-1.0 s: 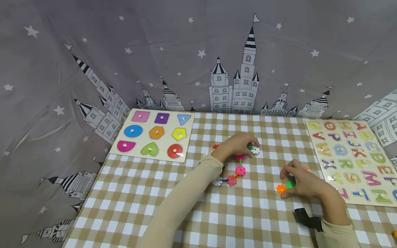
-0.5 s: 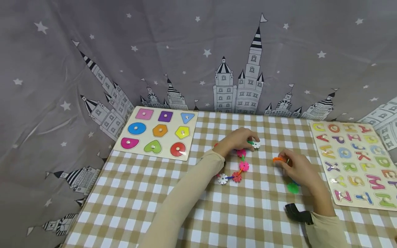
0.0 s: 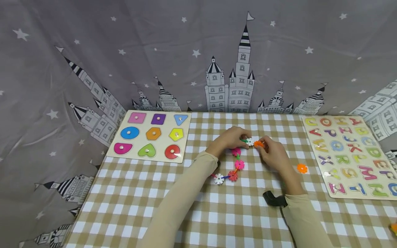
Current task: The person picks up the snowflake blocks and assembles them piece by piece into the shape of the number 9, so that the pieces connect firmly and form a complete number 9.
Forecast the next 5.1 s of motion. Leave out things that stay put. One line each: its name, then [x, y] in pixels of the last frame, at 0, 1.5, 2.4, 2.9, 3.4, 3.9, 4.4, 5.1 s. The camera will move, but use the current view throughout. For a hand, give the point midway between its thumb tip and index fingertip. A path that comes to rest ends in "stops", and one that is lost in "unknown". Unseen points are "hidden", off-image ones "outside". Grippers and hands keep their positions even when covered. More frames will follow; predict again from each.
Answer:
light green snowflake block: hidden [288, 165] [284, 163] [280, 157] [264, 148] [261, 146] stops
right hand: [250, 144] [248, 147] [276, 164] [273, 156] [258, 144] [255, 143] [253, 143] [252, 145]

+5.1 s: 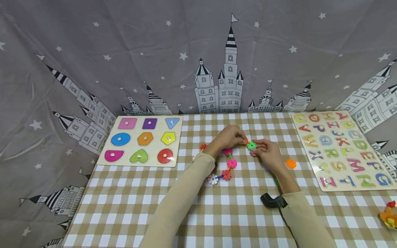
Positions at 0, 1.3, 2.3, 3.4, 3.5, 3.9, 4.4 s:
green snowflake block: hidden [266, 150] [259, 146] stops
orange snowflake block: [290, 164] [290, 164] [290, 164] [290, 164] [290, 164] [287, 163] [280, 157]
right hand: [244, 145] [259, 153] [251, 147] [248, 145] [248, 144] [274, 161] [270, 153]

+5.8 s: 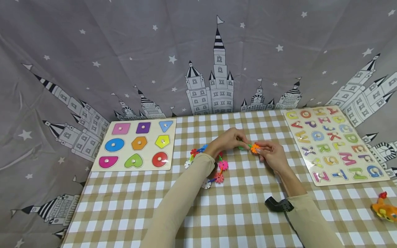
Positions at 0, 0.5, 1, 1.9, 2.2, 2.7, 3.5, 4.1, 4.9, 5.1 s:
orange snowflake block: hidden hidden hidden hidden hidden hidden [235, 142] [245, 146] [247, 163] [247, 164]
light green snowflake block: hidden hidden hidden hidden hidden hidden [242, 144] [250, 150] [249, 171] [249, 171]
green snowflake block: [250, 146] [248, 143] [247, 145] [248, 144] [248, 144] [247, 144] [248, 144] [255, 155] [253, 178] [253, 178]
orange snowflake block: [256, 148] [254, 147] [254, 148] [255, 147] [254, 147] [254, 146] [255, 146] [260, 159] [256, 184] [256, 185]
blue snowflake block: [278, 169] [278, 169] [275, 163] [265, 149] [264, 147] [262, 146] [262, 146] [267, 163] [260, 193] [260, 193]
left hand: [241, 147] [242, 145] [245, 147] [247, 147] [246, 146] [245, 146] [226, 139] [205, 141] [197, 139] [194, 143]
right hand: [248, 146] [261, 152] [266, 164] [254, 150] [253, 148] [255, 148] [255, 147] [254, 152] [243, 164] [242, 166]

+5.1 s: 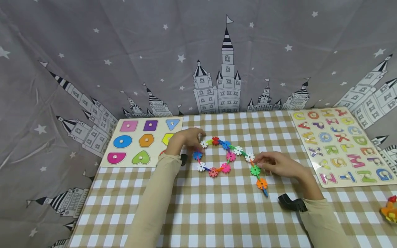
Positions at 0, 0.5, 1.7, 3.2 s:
multicolored snowflake block ring assembly: [221, 158] [223, 154] [231, 142] [231, 142]
orange snowflake block: [253, 163] [250, 172] [243, 166] [243, 166]
light green snowflake block: [255, 170] [251, 179] [242, 173] [241, 172]
green snowflake block: [259, 177] [252, 187] [240, 179] [239, 178]
orange snowflake block: [262, 184] [253, 195] [238, 185] [238, 184]
blue snowflake block: [265, 193] [255, 203] [235, 193] [235, 194]
left hand: [200, 141] [200, 137] [209, 135] [218, 174]
right hand: [248, 165] [242, 165] [230, 136] [236, 148]

